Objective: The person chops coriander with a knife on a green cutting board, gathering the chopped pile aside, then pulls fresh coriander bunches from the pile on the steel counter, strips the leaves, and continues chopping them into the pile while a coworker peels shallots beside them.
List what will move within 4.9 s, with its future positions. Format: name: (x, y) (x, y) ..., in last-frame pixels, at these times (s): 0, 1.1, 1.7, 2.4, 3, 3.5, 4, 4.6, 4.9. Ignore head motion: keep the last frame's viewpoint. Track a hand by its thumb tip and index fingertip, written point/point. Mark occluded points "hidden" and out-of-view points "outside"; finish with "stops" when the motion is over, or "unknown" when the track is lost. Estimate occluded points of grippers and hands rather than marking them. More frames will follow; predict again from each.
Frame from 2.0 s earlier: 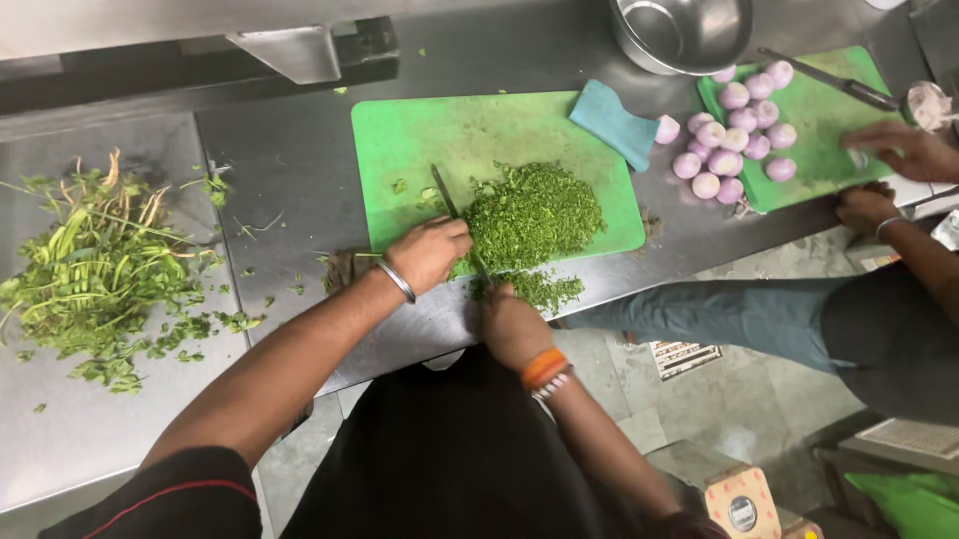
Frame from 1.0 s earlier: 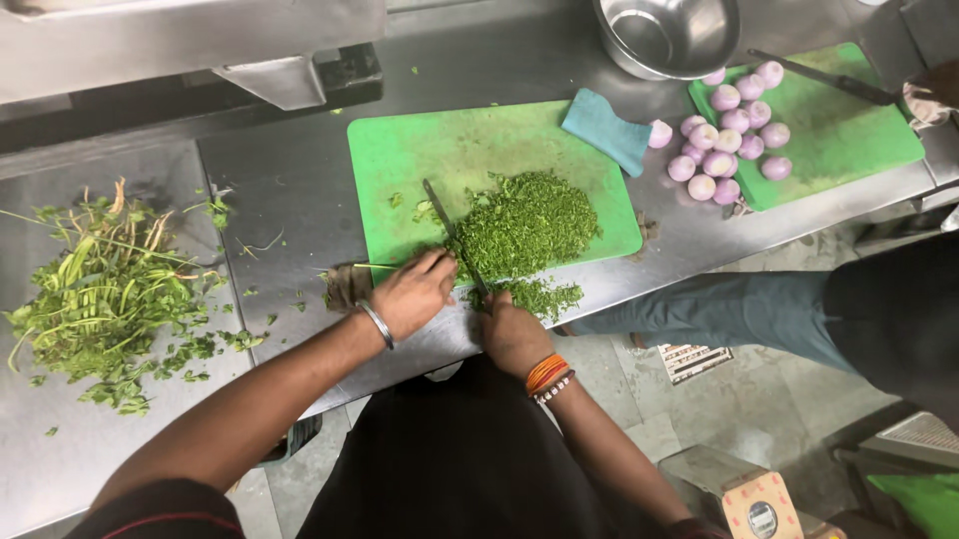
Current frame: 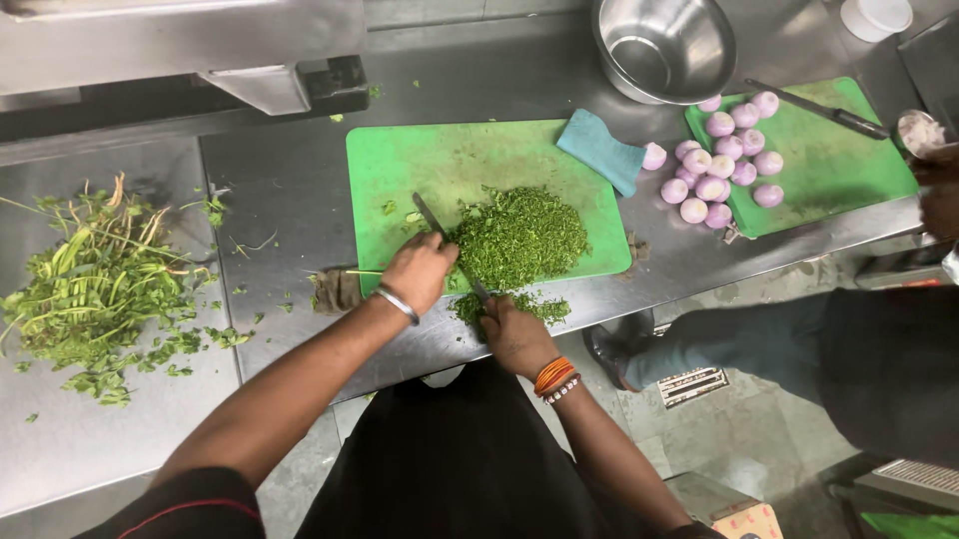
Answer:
long kitchen knife: (454, 252) (440, 277) (421, 276) (406, 271) (410, 278) (400, 271) (400, 265) (414, 270) (428, 273)
small bunch of coriander sprigs: (450, 271) (423, 284) (405, 290) (392, 298) (388, 292) (381, 289) (382, 290) (401, 284) (415, 287)
left hand: (441, 265)/(451, 256) (414, 278)/(423, 277) (400, 285)/(407, 286) (393, 291)/(398, 286) (384, 283)/(396, 281) (375, 281)/(394, 276) (382, 289)/(389, 280) (402, 279)/(398, 266) (411, 282)/(409, 269)
right hand: (484, 316)/(500, 311) (452, 337)/(472, 333) (445, 349)/(461, 341) (418, 337)/(438, 327) (417, 348)/(429, 335) (408, 346)/(415, 325) (411, 336)/(431, 328) (436, 334)/(453, 333) (448, 334)/(467, 329)

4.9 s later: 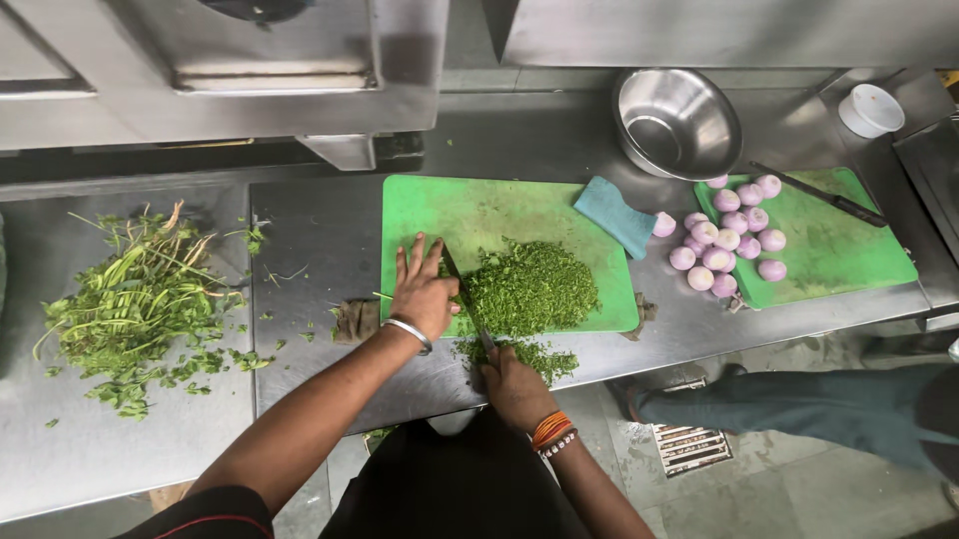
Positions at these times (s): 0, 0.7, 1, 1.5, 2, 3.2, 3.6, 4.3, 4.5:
long kitchen knife: (469, 302) (479, 291) (466, 287) (461, 301) (452, 304) (442, 309) (437, 301) (430, 291) (432, 291)
small bunch of coriander sprigs: (457, 314) (476, 323) (463, 316) (448, 308) (438, 310) (429, 315) (425, 312) stops
left hand: (454, 310)/(453, 297) (467, 309)/(471, 302) (453, 310)/(459, 302) (437, 301)/(451, 297) (428, 306)/(440, 303) (422, 306)/(436, 306) (421, 308)/(434, 307) (418, 303)/(430, 301) (416, 314)/(437, 301)
right hand: (484, 363)/(501, 360) (500, 353)/(515, 349) (489, 354)/(505, 350) (464, 366)/(467, 336) (461, 374)/(470, 362) (456, 379)/(467, 371) (452, 376)/(463, 368) (442, 353)/(458, 355) (441, 353)/(459, 356)

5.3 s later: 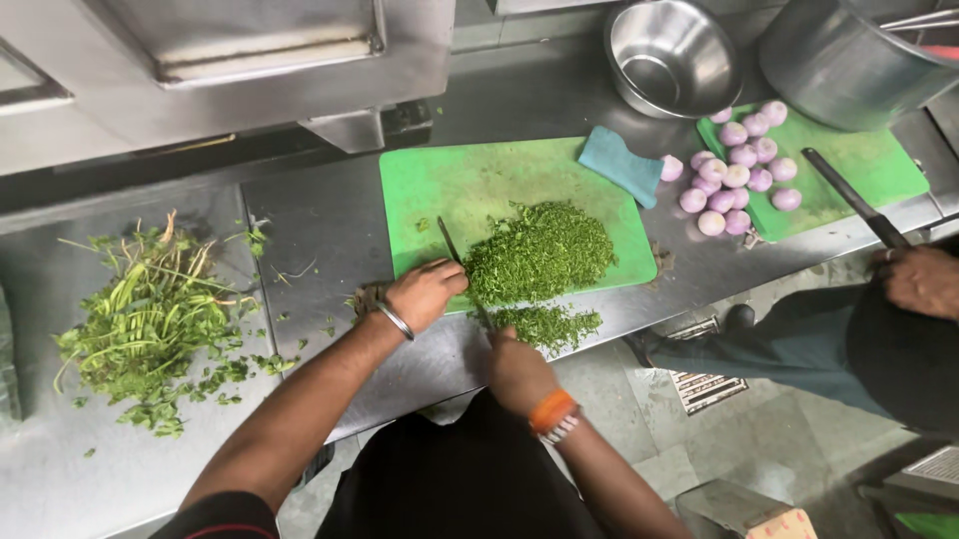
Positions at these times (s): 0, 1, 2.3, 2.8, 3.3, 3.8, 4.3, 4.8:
long kitchen knife: (468, 280) (458, 280) (475, 291) (472, 298) (465, 299) (449, 289) stops
small bunch of coriander sprigs: (462, 289) (452, 295) (462, 294) (458, 301) (455, 301) (448, 311) (448, 301) (444, 297)
left hand: (452, 288)/(471, 284) (452, 307)/(463, 287) (450, 297)/(473, 285) (455, 295)/(462, 292) (446, 296)/(456, 294) (454, 313)/(450, 305) (448, 303)/(453, 299) (446, 299)/(446, 294)
right hand: (491, 348)/(502, 342) (475, 343)/(493, 340) (491, 357)/(495, 341) (486, 360)/(498, 348) (478, 365)/(479, 342) (462, 349)/(482, 344) (475, 359)/(481, 350) (475, 353)/(491, 348)

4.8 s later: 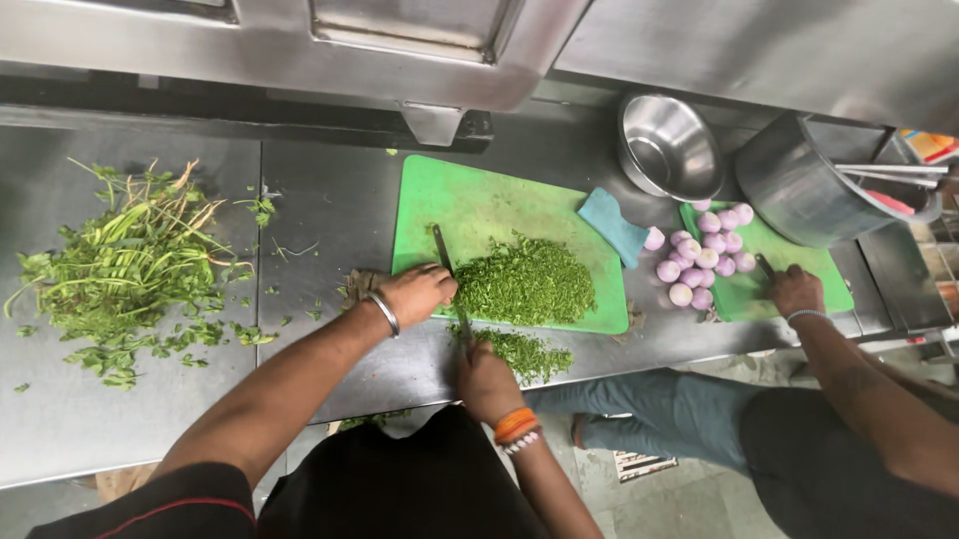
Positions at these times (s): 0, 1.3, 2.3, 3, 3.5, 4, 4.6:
long kitchen knife: (454, 290) (455, 294) (451, 291) (531, 280) (636, 266) (663, 247) (669, 274)
pile of chopped coriander: (526, 281) (526, 281) (526, 281) (526, 281) (526, 281) (526, 281) (549, 272)
left hand: (450, 298)/(451, 294) (440, 297)/(456, 295) (446, 289)/(437, 275) (412, 256)/(416, 250) (484, 236)/(455, 203) (483, 251)/(455, 226) (549, 235)/(560, 217)
right hand: (466, 356)/(481, 355) (460, 364)/(464, 352) (460, 357)/(457, 362) (533, 360)/(540, 370) (626, 328)/(630, 338) (645, 307)/(646, 311) (657, 334)/(655, 339)

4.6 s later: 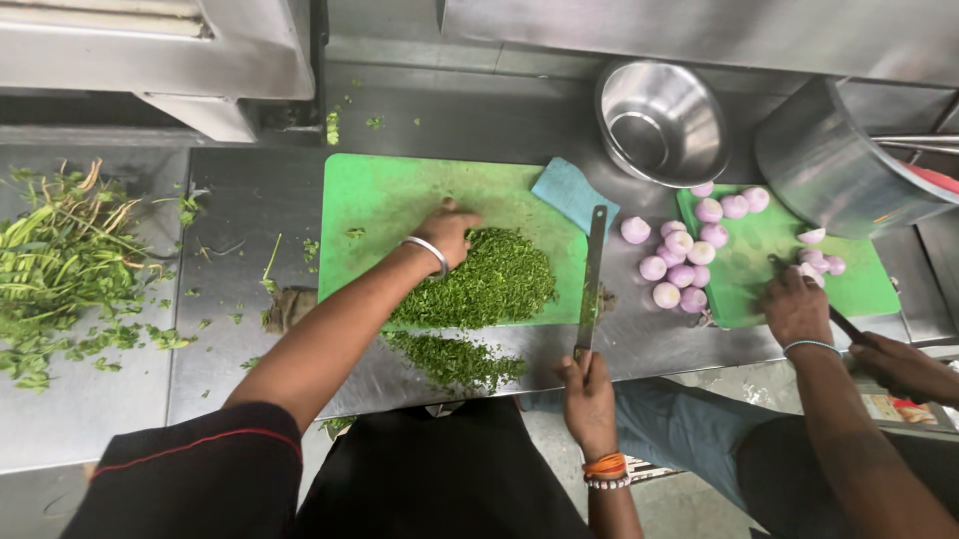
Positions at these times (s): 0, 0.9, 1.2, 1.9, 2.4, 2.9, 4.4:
long kitchen knife: (590, 287) (546, 294) (535, 297) (578, 310) (575, 297) (579, 300) (587, 319)
pile of chopped coriander: (482, 279) (467, 286) (467, 286) (510, 270) (500, 268) (515, 265) (492, 264)
small patch of chopped coriander bits: (457, 361) (457, 361) (457, 361) (457, 361) (457, 361) (457, 361) (436, 358)
left hand: (461, 240)/(476, 219) (406, 249)/(410, 244) (366, 273)/(367, 267) (518, 259)/(493, 225) (434, 313)/(385, 275) (522, 256)/(474, 216) (517, 377)/(520, 373)
right hand: (569, 360)/(571, 364) (537, 375)/(550, 386) (529, 377)/(545, 385) (563, 388)/(575, 396) (564, 374)/(578, 383) (568, 381)/(580, 392) (573, 399)/(582, 405)

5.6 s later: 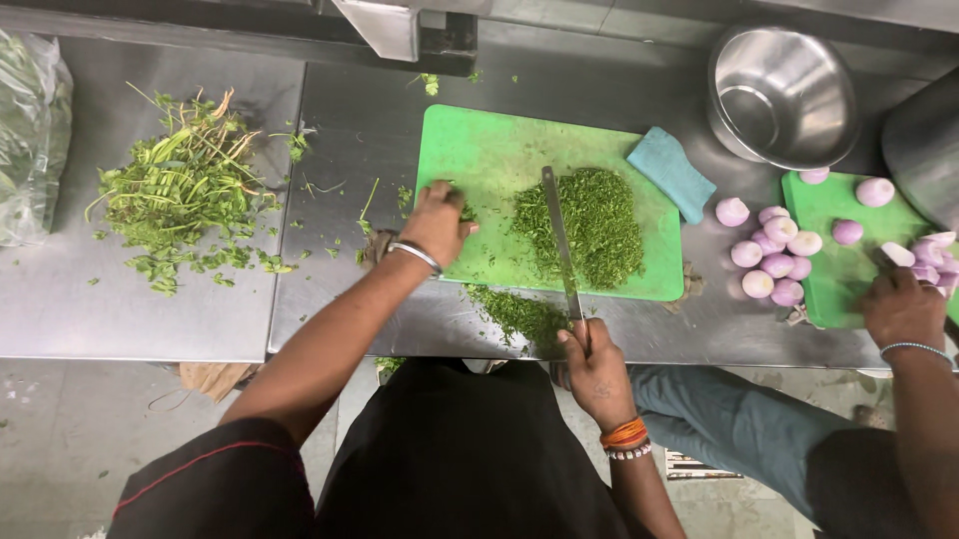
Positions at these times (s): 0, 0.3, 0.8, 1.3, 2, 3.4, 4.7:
long kitchen knife: (563, 252) (550, 270) (515, 222) (512, 224) (512, 224) (512, 224) (523, 225)
small clump of coarse coriander leaves: (460, 210) (479, 233) (478, 250) (468, 247) (473, 256) (477, 258) (481, 262)
left hand: (470, 226)/(459, 196) (479, 257)/(489, 244) (441, 207)/(444, 172) (461, 249)/(467, 234) (463, 249)/(473, 247) (463, 271)/(472, 260) (465, 274)/(476, 262)
right hand: (564, 334)/(579, 339) (551, 310)/(564, 297) (513, 278)/(528, 249) (479, 255)/(475, 234) (487, 254)/(478, 245) (494, 265)/(493, 232) (538, 300)/(556, 274)

